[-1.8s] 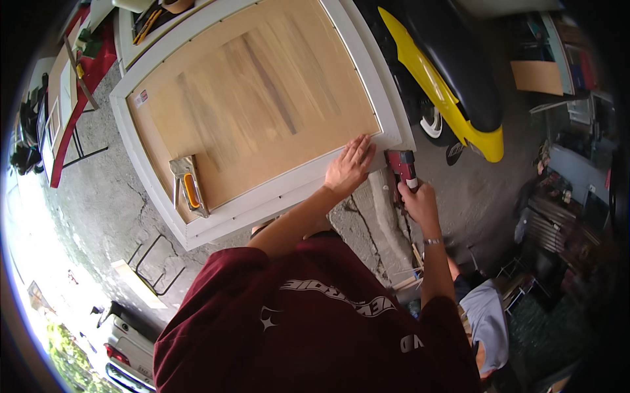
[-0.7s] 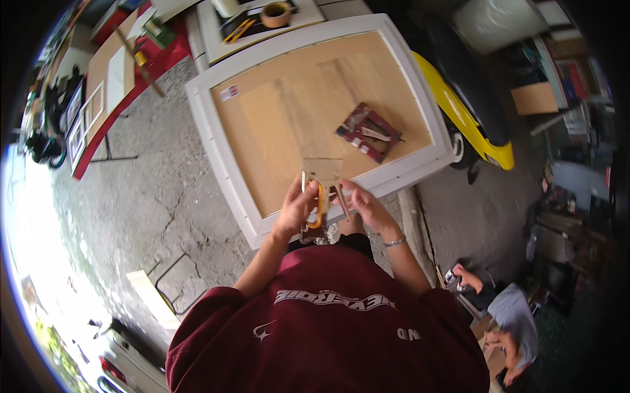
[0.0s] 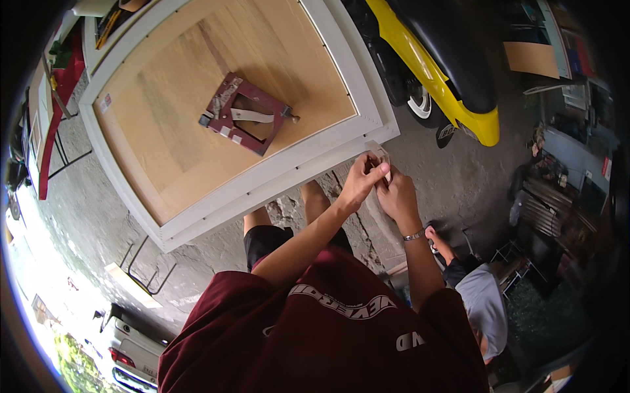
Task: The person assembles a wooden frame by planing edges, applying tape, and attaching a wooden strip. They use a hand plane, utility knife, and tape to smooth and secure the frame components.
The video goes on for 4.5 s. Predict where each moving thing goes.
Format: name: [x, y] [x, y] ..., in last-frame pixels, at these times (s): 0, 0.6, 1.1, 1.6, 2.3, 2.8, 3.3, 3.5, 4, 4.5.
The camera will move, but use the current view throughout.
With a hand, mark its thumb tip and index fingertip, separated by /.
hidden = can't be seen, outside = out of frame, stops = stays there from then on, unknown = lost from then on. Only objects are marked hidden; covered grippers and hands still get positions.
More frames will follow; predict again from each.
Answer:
chrome staple gun with orange grip: [380, 162] [382, 157] [382, 150] [321, 187] [321, 183] [277, 206] [277, 202] [278, 201] [241, 229] [216, 255]
left hand: [386, 164]/[382, 162] [389, 155]/[385, 160] [389, 152]/[386, 158] [324, 194]/[328, 184] [323, 190]/[328, 184] [272, 213]/[282, 203] [272, 209]/[287, 201] [273, 211]/[286, 202] [231, 241]/[245, 222] [214, 251]/[224, 256]
right hand: [376, 173]/[382, 167] [377, 169]/[382, 164] [371, 161]/[378, 157] [316, 204]/[323, 191] [312, 199]/[320, 194] [271, 221]/[280, 217] [270, 216]/[281, 209] [269, 214]/[279, 210] [233, 244]/[240, 241] [250, 274]/[258, 274]

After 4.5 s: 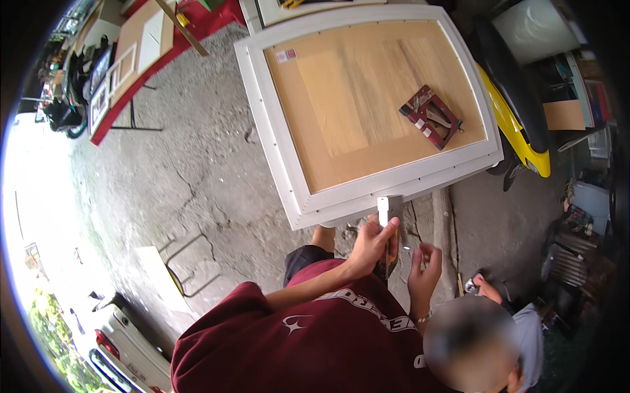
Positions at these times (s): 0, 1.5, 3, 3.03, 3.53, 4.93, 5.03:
chrome staple gun with orange grip: [390, 226] outside outside outside outside outside outside
left hand: [396, 218]/[395, 229] outside outside outside outside outside outside
right hand: [415, 249]/[418, 251] outside outside outside outside outside outside

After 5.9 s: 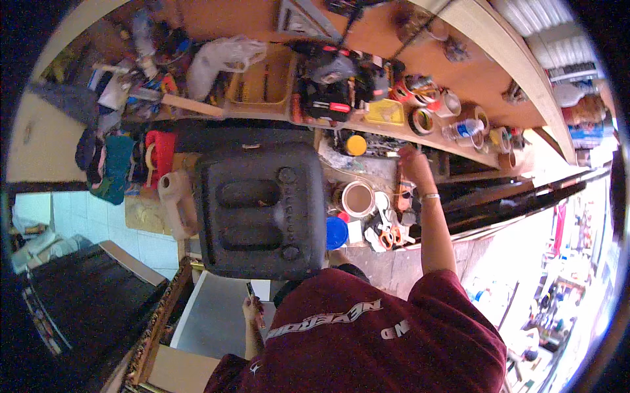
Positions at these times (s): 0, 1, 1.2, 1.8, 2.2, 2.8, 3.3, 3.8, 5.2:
chrome staple gun with orange grip: [254, 300] [279, 317] [287, 313] [292, 315] [295, 320] [296, 307] hidden hidden hidden
left hand: [253, 294]/[256, 299] [280, 309]/[281, 318] [288, 307]/[288, 314] [292, 313]/[294, 319] [295, 313]/[297, 321] [298, 302]/[300, 309] [298, 309]/[302, 311] [291, 314]/[293, 315] [295, 313]/[297, 316]
right hand: [399, 155]/[399, 153] [413, 153]/[413, 140] [403, 149]/[402, 137] [401, 141]/[403, 135] [404, 144]/[405, 137] [355, 168]/[350, 159] [325, 135]/[330, 125] [330, 133]/[335, 129] [333, 137]/[334, 135]

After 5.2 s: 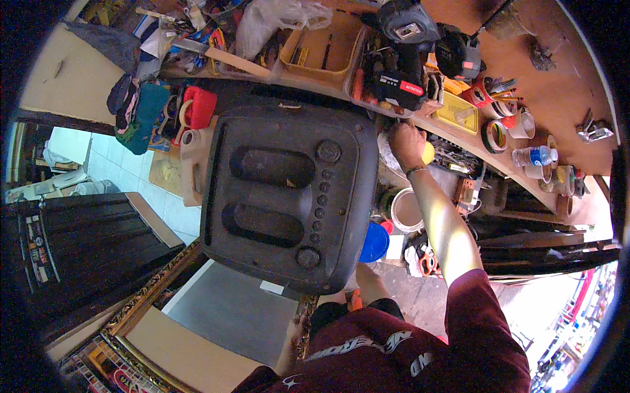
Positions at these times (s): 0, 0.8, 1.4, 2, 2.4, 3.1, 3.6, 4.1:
chrome staple gun with orange grip: hidden [294, 306] [417, 316] [501, 375] [510, 380] [547, 350] [556, 344] [559, 334]
strip of metal staples: hidden hidden [491, 348] [514, 382] [519, 383] [554, 350] [562, 345] hidden
left hand: [303, 315]/[305, 319] [295, 307]/[293, 310] [416, 323]/[404, 319] [495, 382]/[498, 377] [505, 383]/[509, 381] [544, 358]/[552, 352] [555, 352]/[560, 347] [560, 338]/[560, 335]
right hand: [395, 134]/[397, 133] [413, 162]/[412, 147] [497, 346]/[504, 345] [515, 382]/[518, 384] [521, 382]/[524, 382] [529, 364]/[527, 361] [542, 354]/[541, 352] [556, 337]/[555, 337]

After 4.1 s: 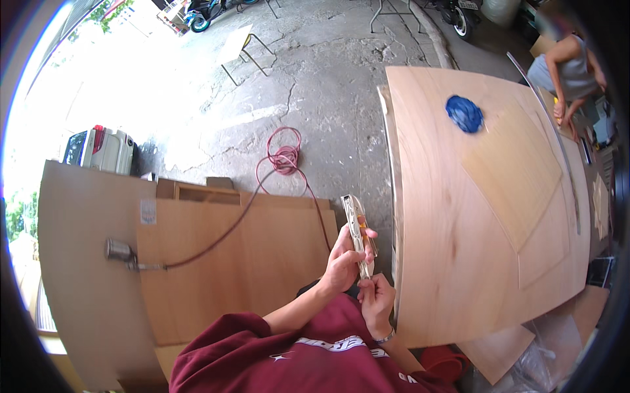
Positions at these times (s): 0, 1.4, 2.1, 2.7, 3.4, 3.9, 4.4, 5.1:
chrome staple gun with orange grip: [358, 234] [327, 16] outside outside outside outside outside outside
left hand: [364, 257]/[364, 218] outside outside outside outside outside outside outside
right hand: [367, 277]/[366, 287] outside outside outside outside outside outside outside

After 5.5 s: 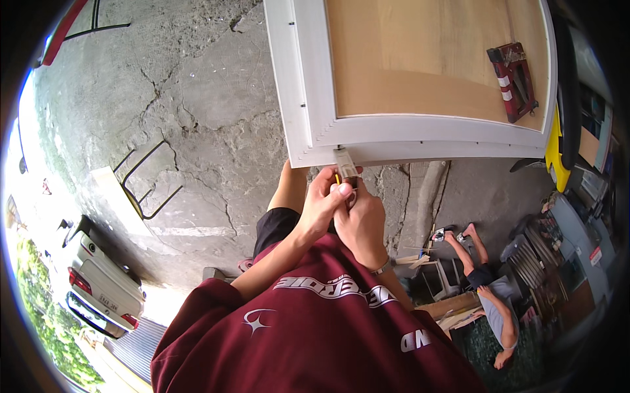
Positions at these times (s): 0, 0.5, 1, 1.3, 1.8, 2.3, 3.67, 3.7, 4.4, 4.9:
dark red framing point driver: [513, 82] [513, 82] [513, 82] [513, 82] [513, 82] [513, 82] [449, 132] [435, 138] [408, 151] [456, 47]
chrome staple gun with orange grip: [345, 172] [356, 167] [378, 189] [421, 81] [382, 56] [395, 65] [277, 28] [265, 26] outside [494, 22]
large white frame with plywood backing: [433, 49] [433, 49] [433, 49] [433, 49] [433, 49] [427, 17] [398, 29] [395, 32] [435, 83] [477, 77]
left hand: [348, 184]/[353, 166] [346, 177]/[356, 168] [374, 229]/[375, 198] [385, 185]/[389, 184] [399, 164]/[398, 164] [442, 141]/[411, 150] [296, 158]/[256, 159] [276, 157]/[240, 157] [286, 3]/outside outside
right hand: [337, 189]/[346, 182] [336, 181]/[347, 182] [365, 215]/[366, 206] [421, 103]/[445, 91] [444, 45]/[461, 22] unknown

